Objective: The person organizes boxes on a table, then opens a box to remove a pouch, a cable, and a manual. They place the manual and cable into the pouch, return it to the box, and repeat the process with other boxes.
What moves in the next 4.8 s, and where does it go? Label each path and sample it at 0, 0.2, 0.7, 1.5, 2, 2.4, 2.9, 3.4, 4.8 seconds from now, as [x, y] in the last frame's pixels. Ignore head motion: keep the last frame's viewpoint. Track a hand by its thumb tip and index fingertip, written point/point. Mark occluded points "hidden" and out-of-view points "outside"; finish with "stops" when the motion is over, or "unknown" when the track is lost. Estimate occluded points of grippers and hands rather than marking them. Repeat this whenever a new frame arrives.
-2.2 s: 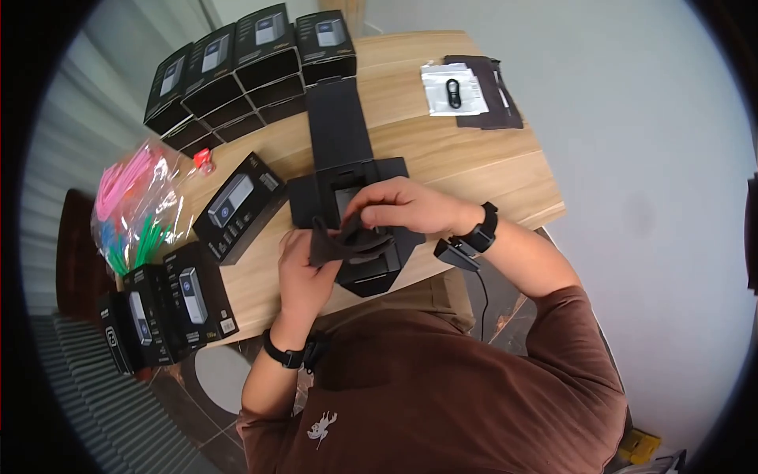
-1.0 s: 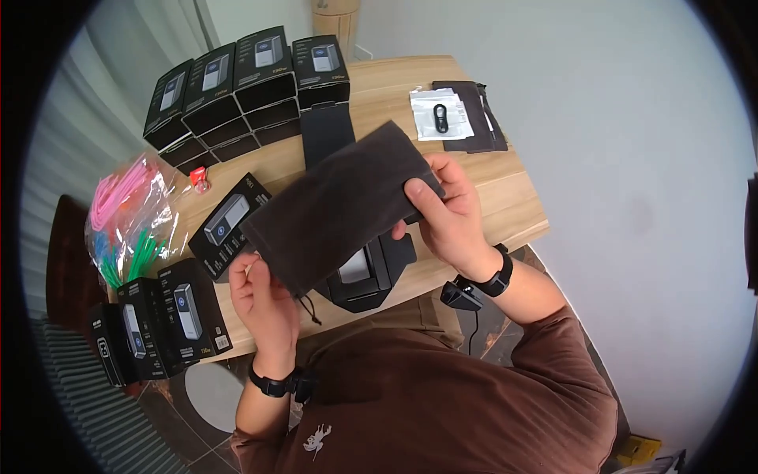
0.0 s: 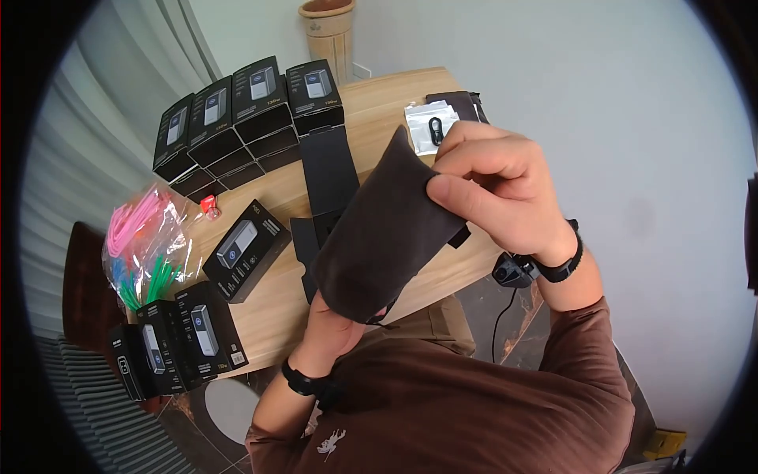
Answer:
dark gray drawstring pouch: [385, 231] [373, 241] [371, 204] [453, 103] [434, 140] stops
coiled black cable: hidden hidden hidden [347, 275] [354, 278] [396, 286] hidden hidden hidden
left hand: [369, 298]/[368, 270] [364, 286]/[365, 261] [338, 303]/[343, 281] [340, 275]/[351, 266] [346, 269]/[358, 259] [404, 298]/[397, 281] [371, 316]/[369, 305] [372, 312]/[366, 302] [364, 322]/[357, 316]
right hand: [430, 188]/[436, 195] [392, 204]/[401, 199] [394, 164]/[392, 156] [472, 118]/[474, 124] [447, 179]/[450, 190] [410, 283]/[395, 273] [364, 256]/[358, 239] [357, 273]/[347, 245] [372, 286]/[361, 269]

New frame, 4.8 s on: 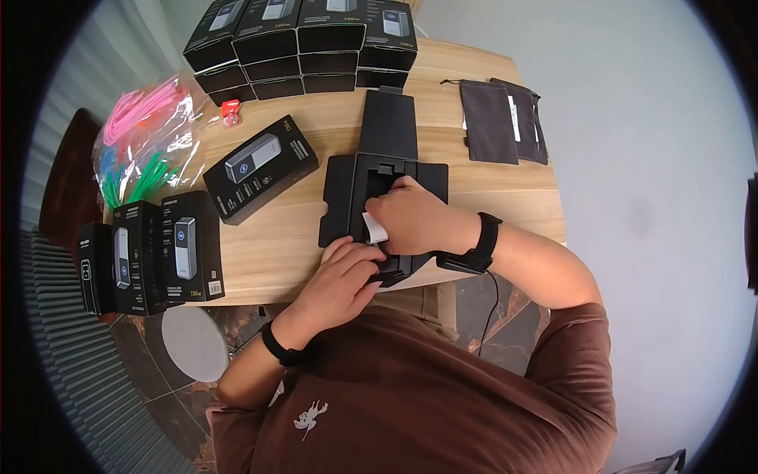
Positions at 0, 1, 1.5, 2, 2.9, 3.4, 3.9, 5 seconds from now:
black inner box with smiley drawing: [373, 207] [373, 207] [373, 207] [373, 207] [373, 207] [373, 207] [381, 216] [389, 218]
coiled black cable: hidden [364, 268] [339, 234] [357, 216] [417, 209] [503, 125] [496, 130] [496, 130]
white folded paper manual: [375, 228] [424, 218] [422, 199] [489, 120] [486, 115] stops
left hand: [377, 284]/[373, 275] [391, 243]/[365, 253] [399, 229]/[368, 239] [376, 202]/[377, 218] [425, 228]/[432, 217] [323, 250]/[314, 222] [359, 285]/[318, 213] [370, 270]/[386, 257]
right hand: [392, 247]/[386, 225] [433, 246]/[423, 192] [438, 224]/[430, 183] [496, 121]/[500, 106] [441, 191]/[428, 159] [507, 118]/[513, 103] [442, 224]/[437, 195] [430, 181]/[438, 157]

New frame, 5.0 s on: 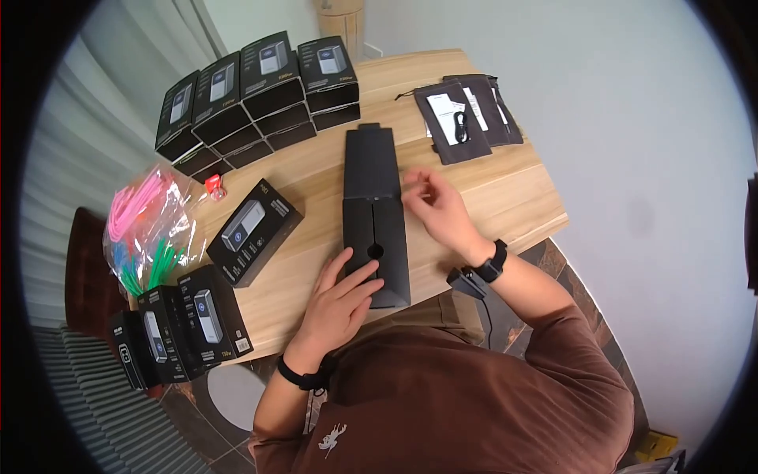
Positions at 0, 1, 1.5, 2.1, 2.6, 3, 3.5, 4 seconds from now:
black inner box with smiley drawing: [375, 246] [371, 250] [371, 249] [364, 253] [346, 262] [351, 263] [176, 349] [127, 360]
left hand: [368, 298]/[379, 283] [368, 303]/[350, 259] [368, 308]/[349, 262] [369, 307]/[356, 278] [367, 306]/[332, 278] [374, 308]/[335, 269] [223, 393]/[160, 373] [151, 382]/[125, 376]
right hand: [402, 201]/[405, 175] [391, 308]/[380, 279] [393, 303]/[382, 285] [393, 306]/[380, 292] [394, 321]/[378, 308] [418, 260]/[412, 255] [412, 189]/[408, 183] [336, 203]/[332, 176]

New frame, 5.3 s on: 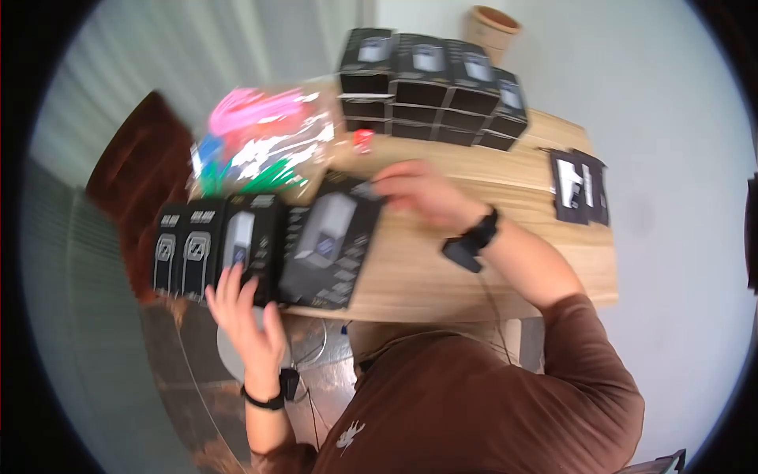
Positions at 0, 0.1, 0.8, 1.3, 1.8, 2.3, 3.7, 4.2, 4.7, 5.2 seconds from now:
black box sleeve with product picture: [332, 239] [317, 248] stops
black box sleeve with product picture: [507, 97] [507, 97] [507, 97] [507, 97] [512, 105] [518, 222] [463, 222] [417, 191] stops
black inner box with smiley drawing: hidden hidden hidden hidden hidden hidden [526, 260] [533, 244] [514, 245] [529, 244]
left hand: [265, 304]/[252, 279] [273, 322]/[263, 303] [409, 325]/[422, 319] [397, 305]/[408, 290] [419, 285]/[432, 284] [442, 278]/[448, 266] [411, 201]/[412, 205] [380, 209]/[360, 198] [496, 305]/[481, 260] [512, 290]/[503, 238]
right hand: [380, 186]/[373, 184] [357, 197]/[348, 196] [528, 162]/[526, 156] [534, 119]/[538, 125] [529, 117]/[522, 125] [558, 231]/[548, 223] [532, 296]/[559, 247] [531, 295]/[569, 252] [518, 304]/[542, 265] [535, 278]/[560, 243]

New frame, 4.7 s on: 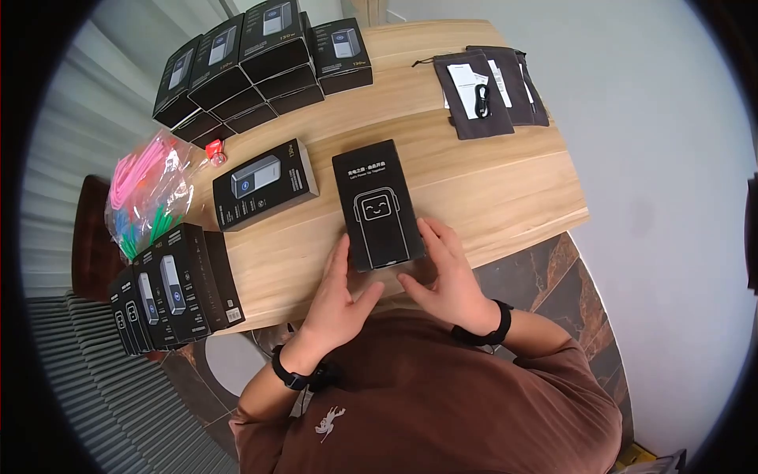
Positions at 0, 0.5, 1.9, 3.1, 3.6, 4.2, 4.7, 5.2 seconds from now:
dark gray drawstring pouch: hidden hidden [371, 204] [371, 204] [366, 203] [361, 219] [345, 225] [305, 227]
left hand: [376, 285]/[344, 236] [359, 277]/[322, 215] [335, 254]/[326, 220] [376, 273]/[376, 253] [377, 272]/[370, 247] [364, 279]/[357, 251] [378, 252]/[319, 173] [285, 213]/[298, 189]
right hand: [407, 278]/[424, 220] [404, 246]/[421, 188] [380, 234]/[372, 224] [415, 216]/[428, 219] [399, 243]/[383, 226] [384, 214]/[375, 209] [379, 181]/[379, 175] [405, 146]/[416, 126]

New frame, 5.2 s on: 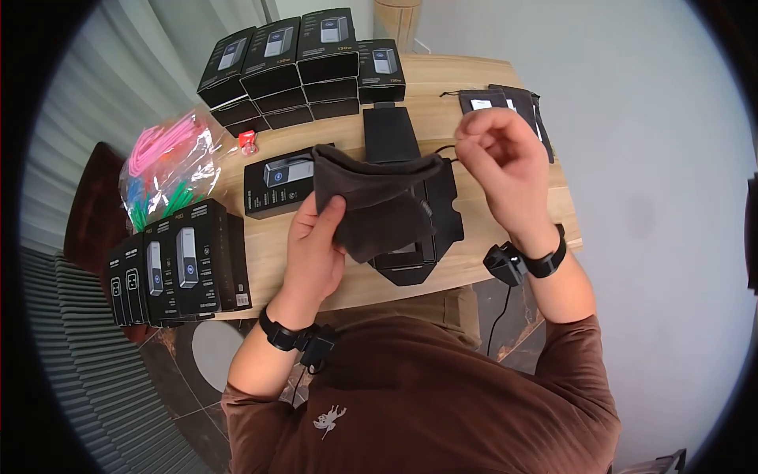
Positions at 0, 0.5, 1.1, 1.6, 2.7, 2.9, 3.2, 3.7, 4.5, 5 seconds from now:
dark gray drawstring pouch: [377, 201] [384, 265] [403, 260] [402, 248] [418, 252] [417, 257] [427, 237] [400, 207] [501, 181] [519, 128]
coiled black cable: hidden hidden hidden hidden hidden hidden hidden [501, 267] [538, 175] [546, 147]
left hand: [336, 199]/[350, 180] [369, 250]/[375, 233] [375, 265]/[377, 227] [360, 244]/[357, 229] [381, 265]/[374, 258] [363, 263]/[361, 264] [340, 245]/[339, 245] [363, 204]/[351, 190] [450, 281]/[469, 266] [400, 263]/[406, 249]
right hand: [457, 155]/[469, 140] [403, 245]/[400, 182] [425, 223]/[426, 213] [453, 239]/[427, 230] [428, 269]/[404, 236] [413, 276]/[396, 247] [439, 240]/[425, 219] [491, 247]/[472, 226] [497, 169]/[491, 184] [525, 105]/[528, 108]

